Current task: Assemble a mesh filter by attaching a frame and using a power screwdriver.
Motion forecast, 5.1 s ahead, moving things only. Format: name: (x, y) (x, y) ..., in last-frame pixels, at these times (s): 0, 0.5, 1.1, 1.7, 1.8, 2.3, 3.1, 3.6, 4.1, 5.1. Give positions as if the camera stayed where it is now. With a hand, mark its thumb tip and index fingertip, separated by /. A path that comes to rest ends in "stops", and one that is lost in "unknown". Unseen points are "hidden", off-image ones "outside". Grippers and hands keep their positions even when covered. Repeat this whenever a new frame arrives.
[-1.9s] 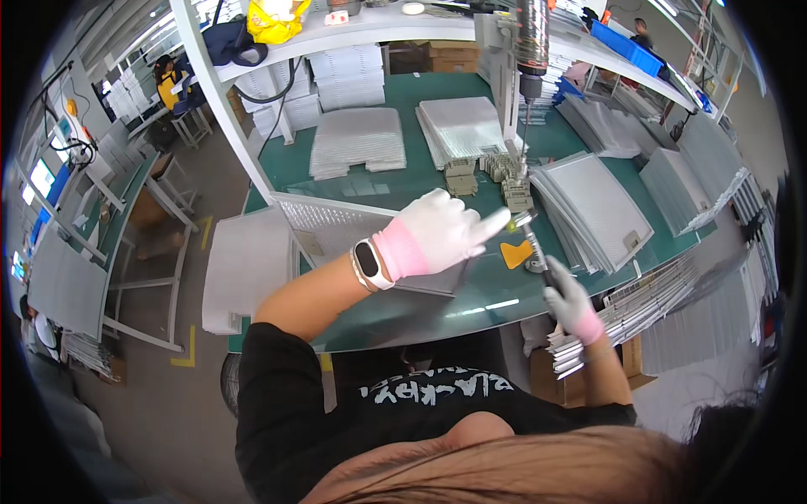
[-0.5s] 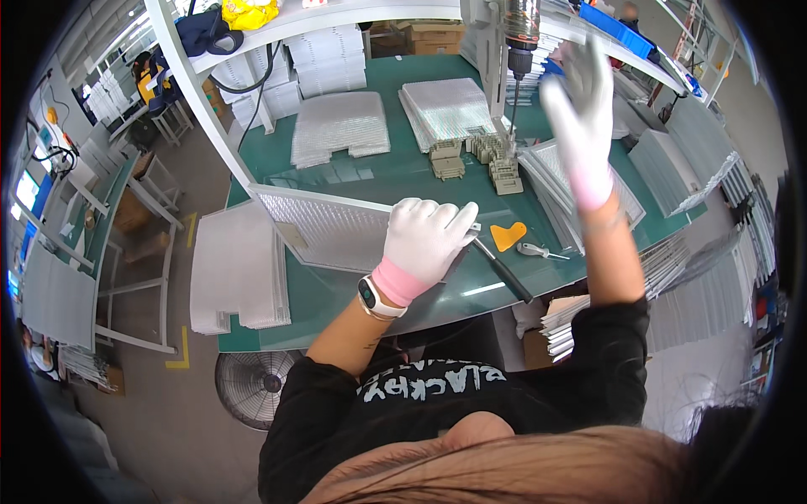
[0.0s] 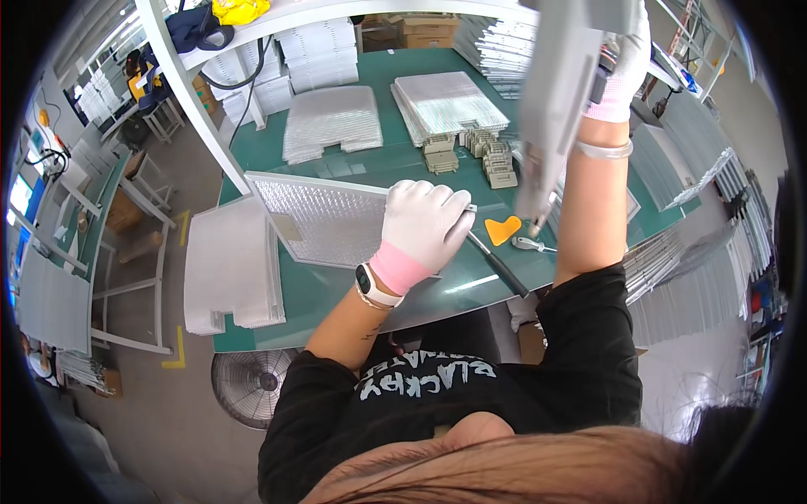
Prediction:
metal-framed mesh filter: (348, 224) (350, 224) (351, 226) (360, 222) (357, 225) (358, 233) (360, 235) (363, 232) (360, 241) (427, 309)
orange power screwdriver with screw feeder: (593, 50) (570, 49) (542, 95) (543, 104) (559, 102) (550, 118) (592, 82) (566, 124) (578, 129) (510, 187)
left hand: (464, 216)/(464, 200) (466, 220)/(467, 192) (447, 211)/(449, 191) (456, 216)/(453, 194) (459, 219)/(453, 197) (458, 229)/(452, 209) (455, 243)/(451, 206) (441, 217)/(438, 209) (427, 238)/(433, 212) (449, 238)/(398, 134)
right hand: outside outside (567, 69)/(540, 47) (571, 94)/(539, 66) (595, 82)/(564, 60) (592, 104)/(556, 88) (630, 64)/(600, 50) (588, 120)/(568, 101) (609, 121)/(582, 108) (525, 203)/(497, 147)

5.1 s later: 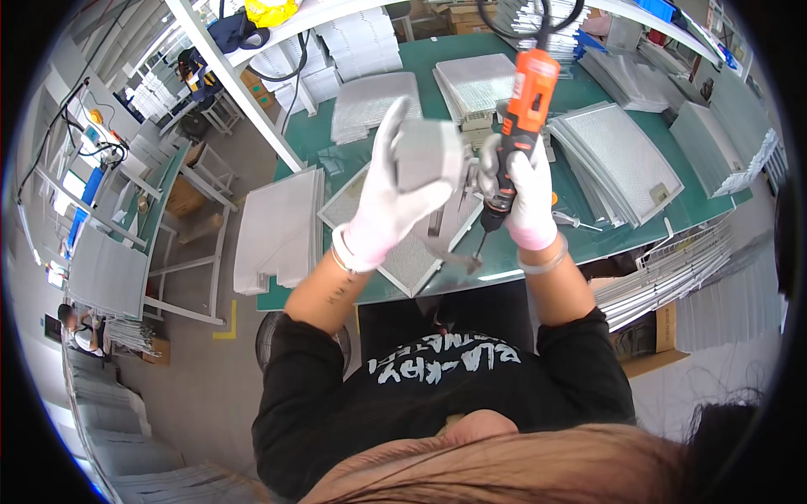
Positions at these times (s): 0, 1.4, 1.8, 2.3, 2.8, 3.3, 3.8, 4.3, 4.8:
orange power screwdriver with screw feeder: (514, 149) (538, 95) (521, 102) (541, 94) (540, 94) (556, 89) (561, 95) (553, 101) (519, 153)
left hand: (439, 190)/(397, 105) (448, 97)/(407, 31) (451, 94)/(405, 29) (454, 101)/(410, 42) (452, 82)/(416, 21) (476, 141)/(433, 68) (473, 127)/(434, 62) (460, 139)/(424, 71) (443, 155)/(402, 87)
right hand: (510, 154)/(494, 109) (551, 76)/(528, 62) (552, 81)/(518, 70) (554, 74)/(530, 68) (558, 72)/(528, 69) (580, 68)/(551, 59) (576, 96)/(552, 73) (564, 102)/(544, 72) (538, 145)/(526, 100)

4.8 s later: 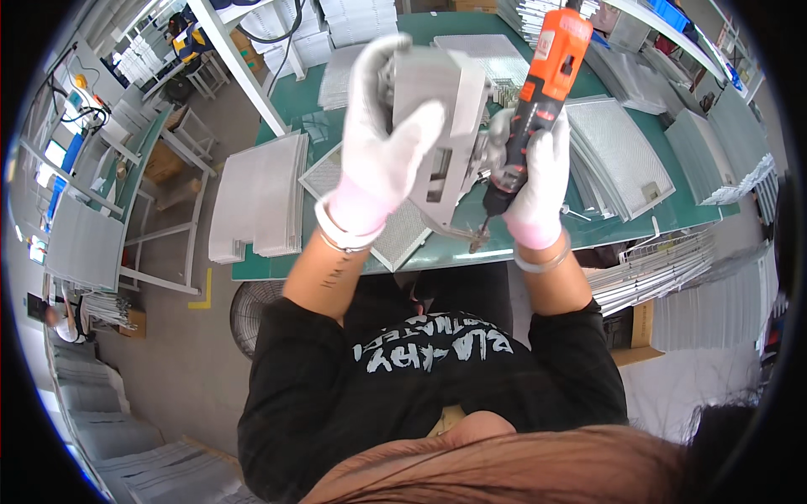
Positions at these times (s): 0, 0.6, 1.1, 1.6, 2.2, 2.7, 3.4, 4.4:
orange power screwdriver with screw feeder: (527, 126) (532, 131) (535, 121) (544, 92) (529, 62) (533, 79) (532, 90) (540, 98)
left hand: (446, 119)/(407, 44) (442, 126)/(405, 51) (448, 115)/(408, 36) (425, 143)/(392, 67) (327, 197)/(329, 163) (332, 206)/(342, 175) (381, 184)/(359, 128) (446, 138)/(387, 39)
right hand: (548, 119)/(537, 74) (545, 133)/(537, 82) (565, 127)/(543, 74) (561, 93)/(551, 54) (540, 63)/(537, 36) (540, 59)/(528, 41) (550, 80)/(520, 59) (555, 104)/(517, 87)

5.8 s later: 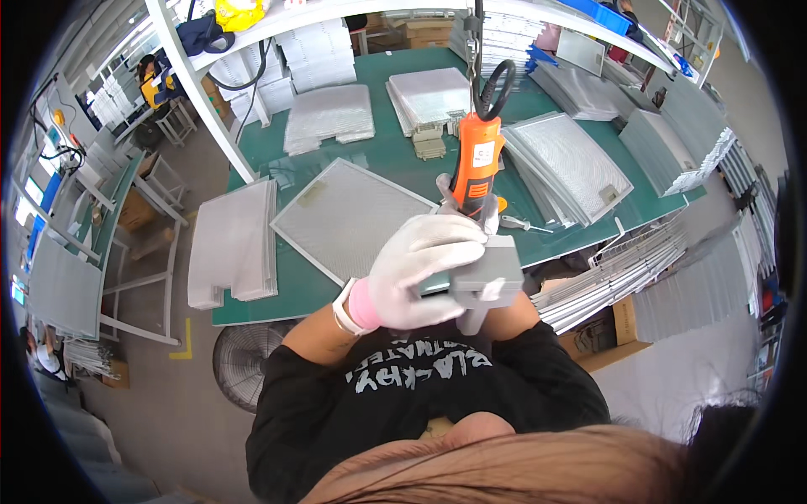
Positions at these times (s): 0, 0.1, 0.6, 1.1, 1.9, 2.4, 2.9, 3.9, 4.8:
orange power screwdriver with screw feeder: (472, 195) (477, 196) (475, 199) (474, 210) (472, 211) (472, 212) (482, 219) (487, 221) (477, 182)
left hand: (466, 300)/(481, 251) (468, 295)/(482, 255) (450, 280)/(457, 273) (448, 298)/(455, 279) (439, 307)/(450, 305) (430, 327)/(406, 339) (453, 292)/(463, 264) (451, 286)/(456, 279) (554, 250)/(551, 248)
right hand: (498, 193)/(432, 178) (505, 194)/(434, 176) (505, 199)/(437, 177) (500, 213)/(436, 192) (499, 214)/(439, 191) (500, 215)/(443, 198) (501, 217)/(451, 211) (477, 219)/(422, 217) (477, 210)/(420, 202)

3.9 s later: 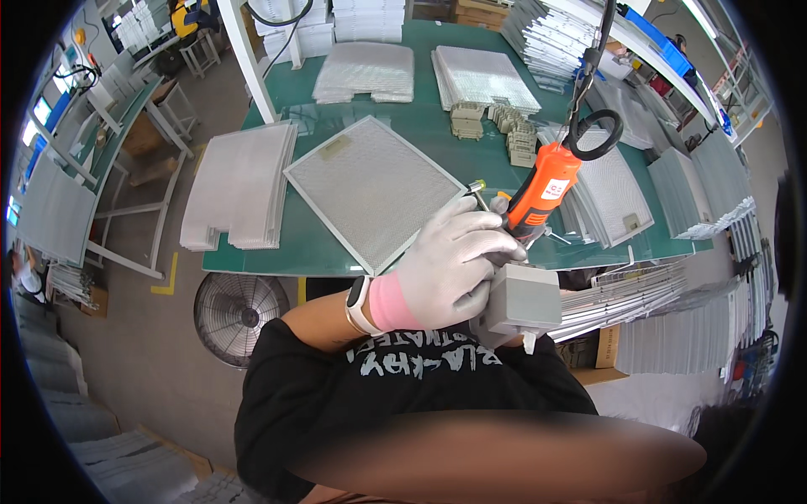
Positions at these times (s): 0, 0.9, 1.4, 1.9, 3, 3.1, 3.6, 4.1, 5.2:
orange power screwdriver with screw feeder: (530, 220) (533, 179) (530, 180) (500, 219) (501, 177) (496, 172) stops
left hand: (480, 281)/(490, 276) (600, 272)/(598, 269) (635, 277)/(637, 251) (492, 269)/(515, 193) (499, 291)/(509, 216) (500, 283)/(507, 211) (500, 275)/(505, 213) (502, 292)/(505, 213) (502, 276)/(511, 221)
right hand: (513, 214)/(460, 199) (517, 206)/(462, 183) (523, 213)/(472, 186) (522, 218)/(471, 190) (498, 259)/(488, 253) (509, 279)/(490, 273) (522, 248)/(494, 281) (588, 258)/(564, 281) (514, 259)/(501, 291)

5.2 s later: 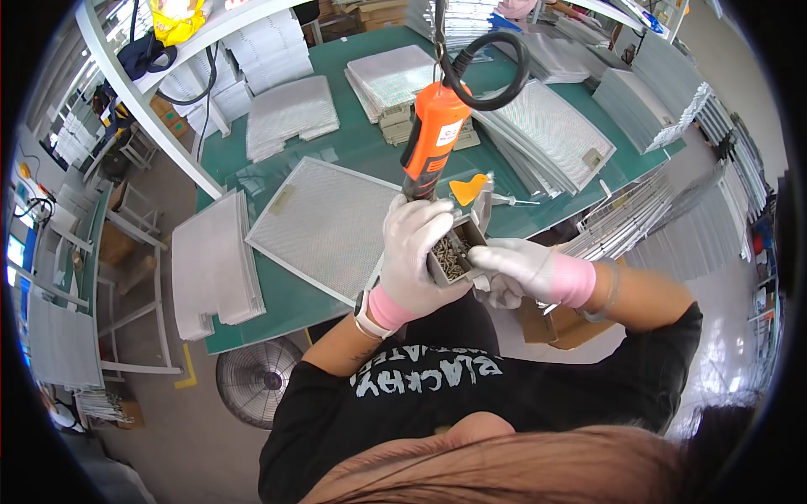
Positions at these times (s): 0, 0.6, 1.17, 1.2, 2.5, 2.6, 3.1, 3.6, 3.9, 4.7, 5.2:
orange power screwdriver with screw feeder: (422, 174) (404, 193) (391, 187) (391, 187) (366, 187) (368, 184) (373, 191) (383, 192) (379, 194) (387, 205) (378, 200)
small grey-handled screwdriver: (511, 200) (511, 200) (511, 200) (511, 200) (549, 236) (554, 240) (484, 309) (517, 272) (482, 335) (479, 229) (488, 322)
left hand: (470, 270)/(451, 219) (473, 274)/(439, 230) (462, 276)/(420, 213) (461, 277)/(420, 214) (425, 288)/(378, 213) (427, 286)/(383, 213) (433, 292)/(395, 221) (441, 304)/(400, 228) (439, 297)/(395, 226) (445, 306)/(408, 236) (437, 310)/(393, 230)
right hand: (472, 251)/(475, 284) (452, 264)/(456, 271) (440, 269)/(438, 274) (439, 267)/(439, 276) (507, 201)/(513, 196) (524, 239)/(540, 236) (460, 324)/(478, 306) (479, 271)/(490, 281) (457, 349)/(466, 323) (446, 259)/(457, 260) (458, 343)/(466, 316)

